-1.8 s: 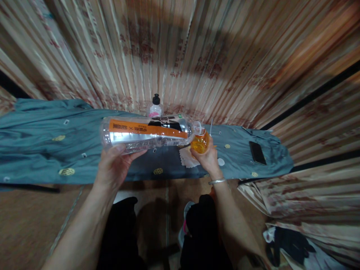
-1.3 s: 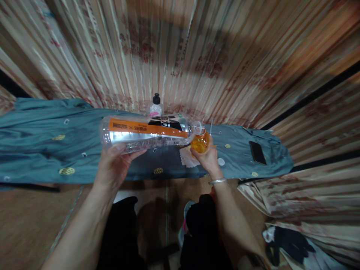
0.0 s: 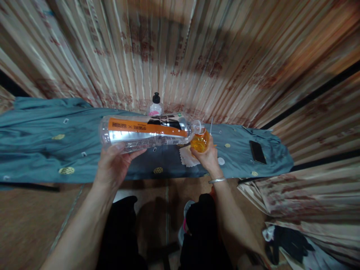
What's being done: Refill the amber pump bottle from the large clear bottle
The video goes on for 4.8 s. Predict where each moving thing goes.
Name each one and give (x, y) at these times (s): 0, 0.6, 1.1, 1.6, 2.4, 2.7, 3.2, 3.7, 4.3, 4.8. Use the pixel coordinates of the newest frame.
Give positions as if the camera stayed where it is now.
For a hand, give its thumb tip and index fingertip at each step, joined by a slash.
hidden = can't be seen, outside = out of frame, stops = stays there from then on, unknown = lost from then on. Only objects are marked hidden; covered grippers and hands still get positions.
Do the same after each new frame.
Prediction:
left hand: (129, 142)/(126, 127) (128, 142)/(127, 129) (128, 141)/(125, 128) (129, 141)/(126, 134) (130, 141)/(128, 132) (129, 141)/(128, 128) (129, 140)/(126, 125) (128, 139)/(121, 119) (127, 139)/(121, 121) (126, 139)/(118, 118)

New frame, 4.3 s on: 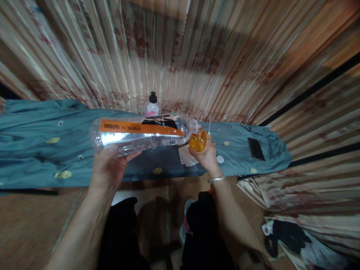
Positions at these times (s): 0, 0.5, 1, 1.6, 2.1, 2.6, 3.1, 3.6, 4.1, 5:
left hand: (123, 142)/(116, 123) (122, 142)/(113, 120) (121, 143)/(118, 127) (122, 143)/(118, 130) (123, 144)/(119, 130) (123, 145)/(119, 129) (124, 148)/(121, 127) (126, 149)/(122, 131) (125, 148)/(120, 127) (128, 149)/(122, 130)

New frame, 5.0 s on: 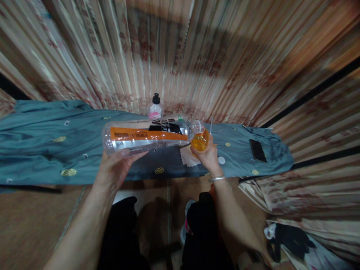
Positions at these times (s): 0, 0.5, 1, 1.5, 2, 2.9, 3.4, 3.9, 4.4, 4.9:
left hand: (133, 147)/(126, 129) (133, 148)/(125, 126) (133, 150)/(127, 133) (133, 149)/(124, 125) (132, 150)/(121, 122) (133, 150)/(123, 124) (132, 150)/(122, 124) (134, 151)/(126, 130) (133, 152)/(124, 127) (133, 152)/(121, 124)

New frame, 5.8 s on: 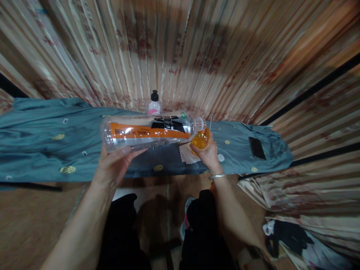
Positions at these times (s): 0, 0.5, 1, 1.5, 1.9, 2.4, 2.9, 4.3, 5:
large clear bottle with orange label: (150, 130) (152, 130) (151, 130) (151, 130) (151, 130) (151, 132) (150, 133) (150, 139) (152, 140)
left hand: (133, 146)/(122, 120) (135, 146)/(123, 118) (135, 146)/(122, 116) (135, 146)/(122, 117) (134, 145)/(121, 116) (134, 145)/(129, 127) (131, 144)/(129, 129) (131, 150)/(124, 133) (134, 151)/(122, 131)

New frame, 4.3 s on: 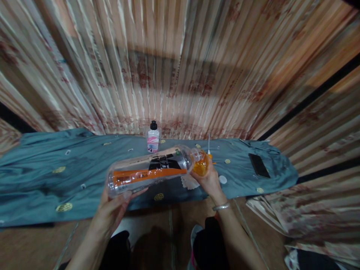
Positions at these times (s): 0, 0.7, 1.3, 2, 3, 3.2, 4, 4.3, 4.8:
left hand: (132, 186)/(125, 166) (134, 186)/(123, 163) (137, 185)/(129, 162) (141, 186)/(133, 168) (136, 186)/(129, 168) (137, 186)/(128, 165) (137, 186)/(129, 165) (138, 188)/(133, 168) (139, 190)/(131, 167)

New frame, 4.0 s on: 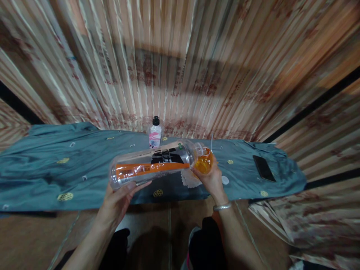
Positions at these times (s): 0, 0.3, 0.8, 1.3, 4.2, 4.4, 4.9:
left hand: (136, 178)/(130, 158) (137, 180)/(133, 161) (138, 182)/(131, 160) (139, 183)/(132, 160) (135, 186)/(124, 167) unknown

